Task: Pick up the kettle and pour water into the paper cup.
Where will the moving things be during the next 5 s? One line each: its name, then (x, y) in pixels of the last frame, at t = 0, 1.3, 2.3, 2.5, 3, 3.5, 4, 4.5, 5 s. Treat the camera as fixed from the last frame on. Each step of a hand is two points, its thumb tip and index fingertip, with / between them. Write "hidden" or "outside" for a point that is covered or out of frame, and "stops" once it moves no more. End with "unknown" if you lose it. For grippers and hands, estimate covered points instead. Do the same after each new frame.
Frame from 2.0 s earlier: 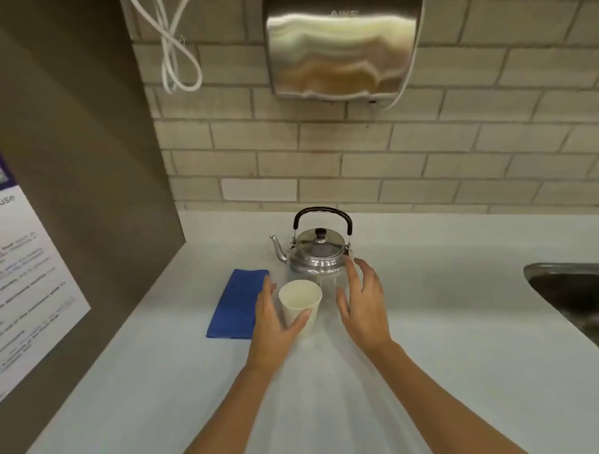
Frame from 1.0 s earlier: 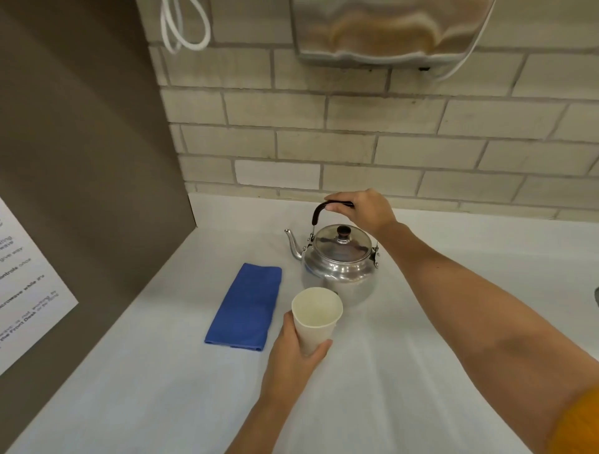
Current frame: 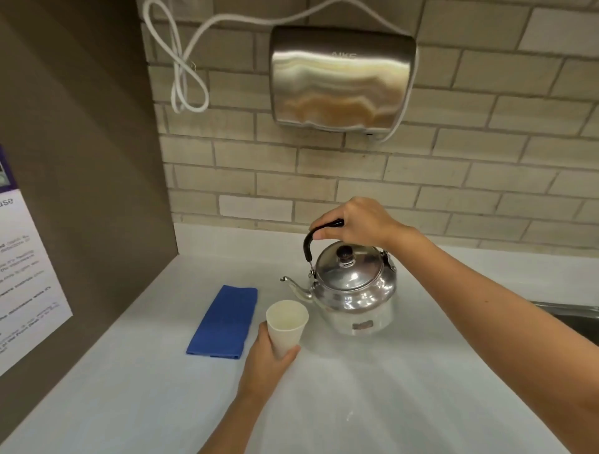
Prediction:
silver metal kettle with black handle: (354, 288) (372, 295) (372, 295) (372, 295) (372, 296) (372, 296) (371, 295) (370, 296) (370, 289)
right hand: (312, 233)/(308, 226) (298, 264)/(295, 257) (299, 261)/(297, 252) (297, 262)/(296, 253) (296, 261)/(296, 252) (296, 262)/(295, 253) (295, 261)/(294, 252) (296, 263)/(295, 253) (334, 228)/(330, 224)

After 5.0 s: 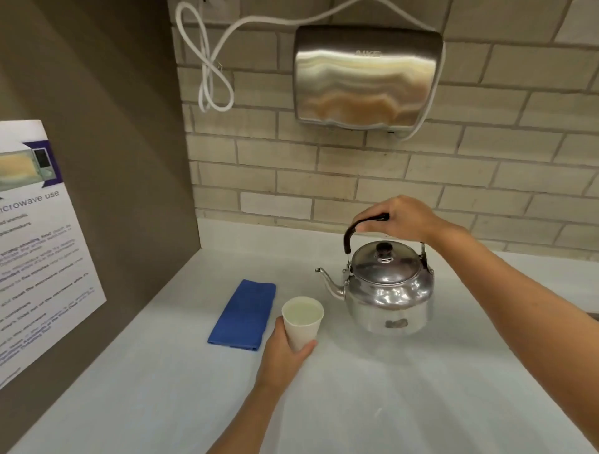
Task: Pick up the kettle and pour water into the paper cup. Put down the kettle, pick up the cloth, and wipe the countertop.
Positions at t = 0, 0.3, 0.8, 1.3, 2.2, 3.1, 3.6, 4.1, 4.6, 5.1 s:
silver metal kettle with black handle: (388, 288) (347, 281) (325, 280) stops
folded blue cloth: (244, 315) (244, 315) (244, 315) (244, 315) (221, 345) (344, 425) (393, 326) (402, 349) outside (216, 412)
left hand: (318, 341)/(295, 314) (319, 341)/(295, 312) (319, 342)/(295, 313) (311, 352)/(292, 313) (230, 338)/(237, 318) (359, 411)/(340, 374) (406, 320)/(395, 302) (415, 342)/(402, 320) (303, 445)/(294, 402) (233, 394)/(218, 366)
right hand: (354, 226)/(349, 222) (337, 226)/(335, 222) (312, 230)/(313, 229) (347, 288)/(345, 269) (366, 353)/(364, 339) (431, 352)/(427, 335) (451, 355)/(445, 340) (447, 354)/(444, 337) (358, 354)/(351, 341) (355, 345)/(348, 339)

